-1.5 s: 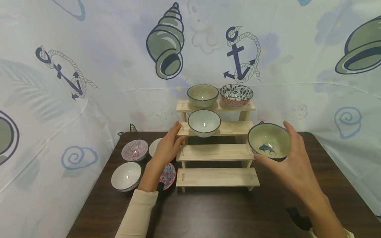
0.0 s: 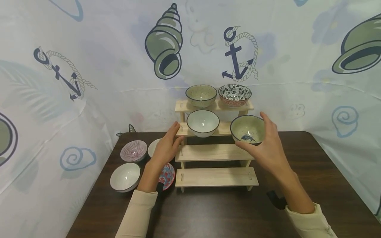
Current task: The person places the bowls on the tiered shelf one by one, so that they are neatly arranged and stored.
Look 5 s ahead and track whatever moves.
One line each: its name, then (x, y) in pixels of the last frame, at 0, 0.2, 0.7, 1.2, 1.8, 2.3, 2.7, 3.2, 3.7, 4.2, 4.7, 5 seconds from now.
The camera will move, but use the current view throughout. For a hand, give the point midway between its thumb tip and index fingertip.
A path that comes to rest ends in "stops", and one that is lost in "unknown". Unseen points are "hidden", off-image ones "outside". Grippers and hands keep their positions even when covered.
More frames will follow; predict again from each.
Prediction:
green bowl with blue fish design: (248, 131) (246, 130) (243, 127) (240, 123) (238, 121) (237, 121) stops
right hand: (244, 125) (241, 124) (238, 121) (236, 118) (233, 115) (233, 117) (239, 126) (244, 145) (241, 147) stops

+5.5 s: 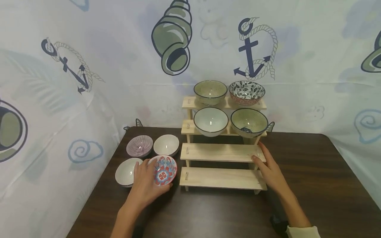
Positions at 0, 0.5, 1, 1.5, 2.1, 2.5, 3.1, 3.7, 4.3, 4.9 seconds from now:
red and blue floral bowl: (162, 171) (160, 168) (160, 165) (163, 162) (171, 163) (179, 163) (188, 165) (197, 167) (209, 170) (220, 172)
left hand: (160, 171) (157, 168) (157, 165) (161, 163) (169, 163) (178, 164) (184, 166) (193, 168) (203, 171) (214, 173)

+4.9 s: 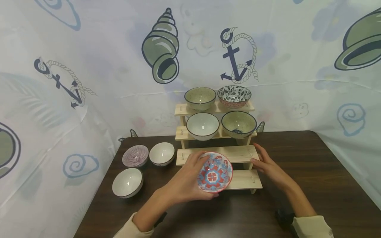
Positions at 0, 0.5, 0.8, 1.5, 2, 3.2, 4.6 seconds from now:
red and blue floral bowl: (214, 173) (223, 173) (228, 170) (235, 166) (237, 163) (242, 154) (239, 154)
left hand: (209, 175) (218, 175) (222, 172) (229, 168) (231, 165) (236, 156) (212, 162)

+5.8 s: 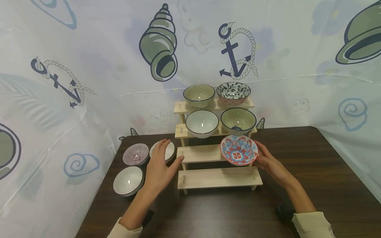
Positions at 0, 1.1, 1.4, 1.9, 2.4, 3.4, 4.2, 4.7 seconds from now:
white bowl with thin dark rim: (162, 152) (162, 152) (162, 152) (163, 152) (163, 151) (159, 151) (151, 152) (149, 152)
left hand: (172, 148) (161, 146) (162, 147) (163, 149) (164, 150) (158, 150) (149, 149) (147, 149)

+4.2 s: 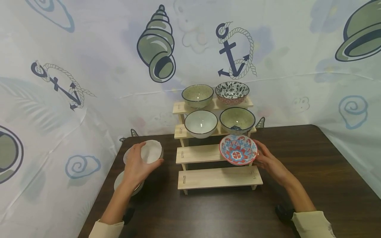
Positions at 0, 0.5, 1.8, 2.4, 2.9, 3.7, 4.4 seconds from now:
white bowl with thin dark rim: (150, 153) (148, 153) (155, 161) (165, 164) (175, 164) (190, 160) (198, 158)
left hand: (149, 150) (147, 150) (157, 160) (166, 165) (176, 165) (190, 163) (198, 161)

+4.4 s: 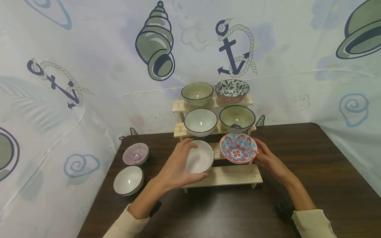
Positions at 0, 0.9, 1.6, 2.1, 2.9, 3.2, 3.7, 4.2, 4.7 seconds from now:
white bowl with thin dark rim: (198, 157) (203, 151) stops
left hand: (198, 160) (202, 154) (203, 154) (203, 153) (196, 151) (185, 149) (172, 152) (158, 157) (142, 163)

